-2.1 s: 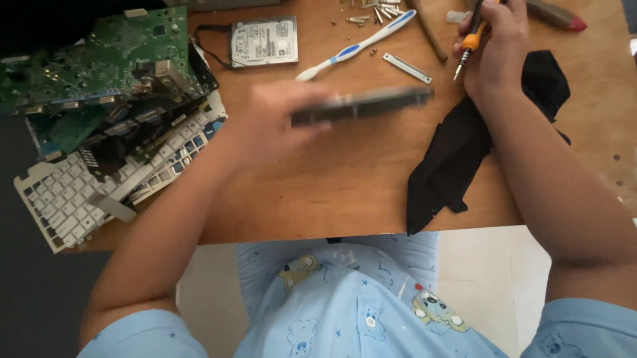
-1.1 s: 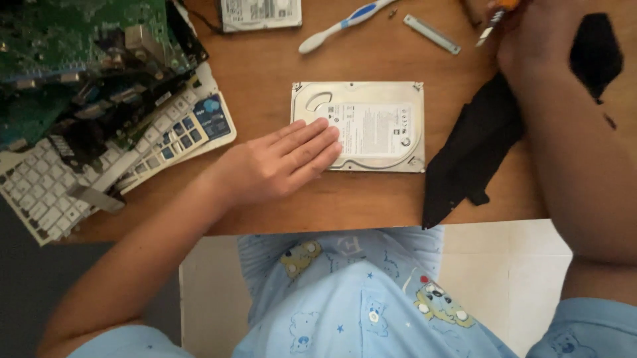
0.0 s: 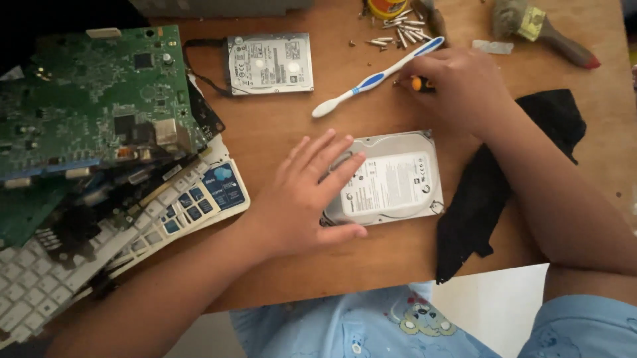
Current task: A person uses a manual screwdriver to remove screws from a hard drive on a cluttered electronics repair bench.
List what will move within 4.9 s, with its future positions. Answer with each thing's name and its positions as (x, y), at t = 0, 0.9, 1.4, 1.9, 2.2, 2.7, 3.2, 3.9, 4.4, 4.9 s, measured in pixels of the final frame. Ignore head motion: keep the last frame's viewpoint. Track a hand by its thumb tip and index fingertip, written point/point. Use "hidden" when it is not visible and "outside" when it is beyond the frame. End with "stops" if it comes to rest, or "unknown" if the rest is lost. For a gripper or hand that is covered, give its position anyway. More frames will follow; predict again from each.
orange and black screwdriver: (421, 84) (422, 89) (399, 148) (407, 142) (405, 148) (403, 148) (404, 147) (457, 94) (433, 133) (415, 148)
left hand: (364, 232)/(361, 156) (359, 218)/(354, 154) (358, 217)/(354, 155) (358, 217)/(353, 155) (359, 218)/(353, 154) (358, 218)/(353, 154) (358, 217)/(353, 154) (363, 195)/(356, 141) (369, 178)/(370, 136) (366, 177)/(367, 137)
right hand: (408, 86)/(405, 81) (399, 89)/(397, 85) (384, 137)/(371, 137) (384, 135)/(379, 133) (382, 141)/(375, 139) (381, 139)/(370, 138) (382, 136)/(373, 137) (427, 96)/(431, 85) (419, 134)/(431, 113) (401, 158)/(418, 128)

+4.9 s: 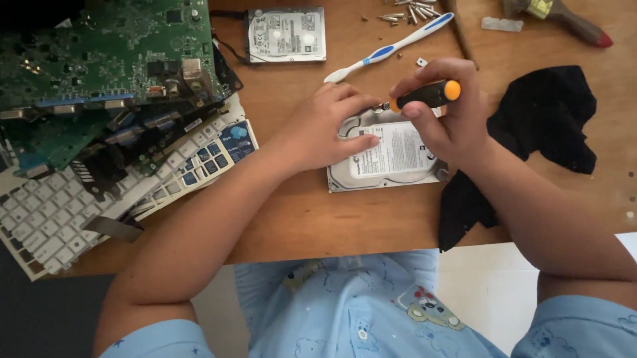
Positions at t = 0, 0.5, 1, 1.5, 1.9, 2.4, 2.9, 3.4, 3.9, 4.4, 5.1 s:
orange and black screwdriver: (422, 97) (421, 96) (420, 93) (420, 78) (419, 79) (416, 80) (406, 70) (394, 77) (393, 79) (383, 87) (398, 73)
right hand: (408, 107)/(426, 79) (405, 106)/(425, 77) (405, 101)/(424, 73) (395, 90)/(447, 24) (400, 86)/(436, 31) (396, 87)/(431, 35) (410, 71)/(423, 22) (393, 74)/(392, 41) (399, 76)/(388, 39) (379, 64)/(381, 55) (386, 54)/(380, 21)

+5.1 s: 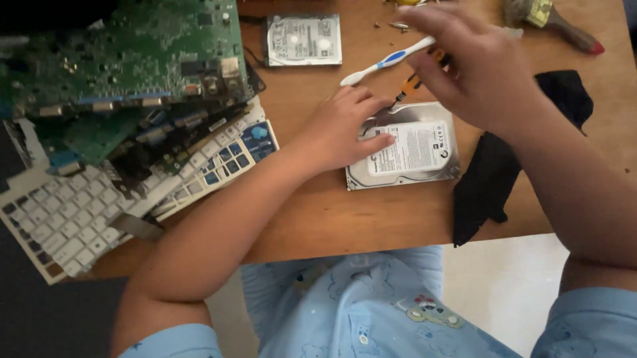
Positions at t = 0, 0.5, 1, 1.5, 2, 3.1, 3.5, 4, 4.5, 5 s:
left hand: (393, 140)/(392, 103) (391, 139)/(392, 103) (391, 140)/(393, 103) (393, 140)/(393, 102) (393, 139)/(393, 103) (393, 140)/(389, 89) (334, 76)/(331, 73) (346, 114)/(320, 96) (349, 132)/(316, 98) (391, 166)/(361, 104)
right hand: (411, 56)/(406, 25) (416, 86)/(437, 66) (395, 76)/(404, 61) (396, 86)/(407, 65) (392, 81)/(422, 55) (398, 76)/(405, 55) (410, 82)/(404, 59) (413, 79)/(412, 54) (406, 89)/(415, 47) (408, 82)/(426, 66)

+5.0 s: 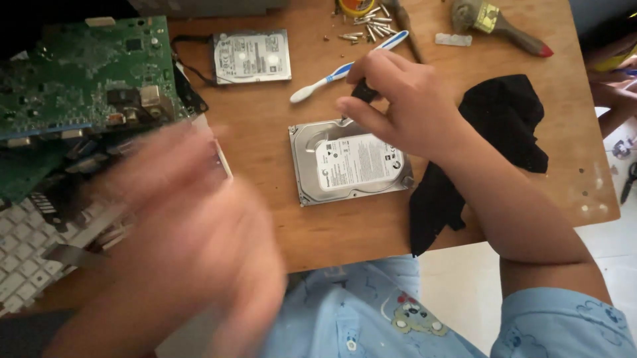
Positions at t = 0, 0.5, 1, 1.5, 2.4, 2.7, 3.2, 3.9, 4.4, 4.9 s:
large silver hard drive with white label: (350, 160) (350, 160) (356, 157) (352, 147) (340, 129) stops
orange and black screwdriver: (363, 93) (356, 96) (486, 2) (371, 72) (381, 156) (382, 165) (380, 167) (382, 172) (382, 174) (423, 111)
left hand: (312, 190)/(272, 132) (345, 169)/(326, 99) (348, 208)/(347, 123) (346, 193)/(336, 106) (342, 185)/(331, 108) (341, 184)/(335, 113) (341, 186)/(336, 115) (341, 182)/(336, 115) (340, 182)/(338, 116) (343, 175)/(334, 165)
right hand: (341, 101)/(359, 84) (333, 109)/(359, 91) (459, 11)/outside (368, 74)/(375, 68) (358, 159)/(358, 152) (371, 155)/(355, 158) (360, 162)/(349, 159) (374, 162)/(350, 164) (381, 160)/(357, 166) (432, 113)/(421, 99)

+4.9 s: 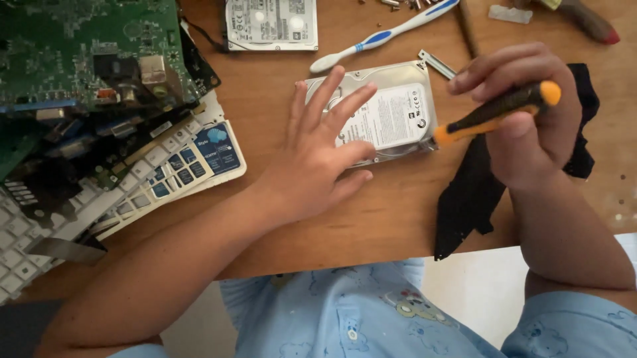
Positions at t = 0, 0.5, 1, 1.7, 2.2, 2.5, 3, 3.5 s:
orange and black screwdriver: (493, 113) (434, 156) (428, 160) (409, 162) (416, 166) (430, 156) (414, 154) (413, 157)
left hand: (369, 171)/(361, 161) (368, 168)/(357, 168) (368, 169)/(359, 166) (394, 175)/(388, 154) (393, 164)/(391, 155) (406, 169)/(403, 151) (406, 172)/(395, 149) (404, 172)/(406, 131)
right hand: (512, 121)/(486, 95) (430, 182)/(431, 139) (419, 186)/(422, 143) (401, 183)/(408, 142) (427, 180)/(411, 146) (403, 175)/(422, 131) (395, 169)/(406, 125) (405, 160)/(404, 129)

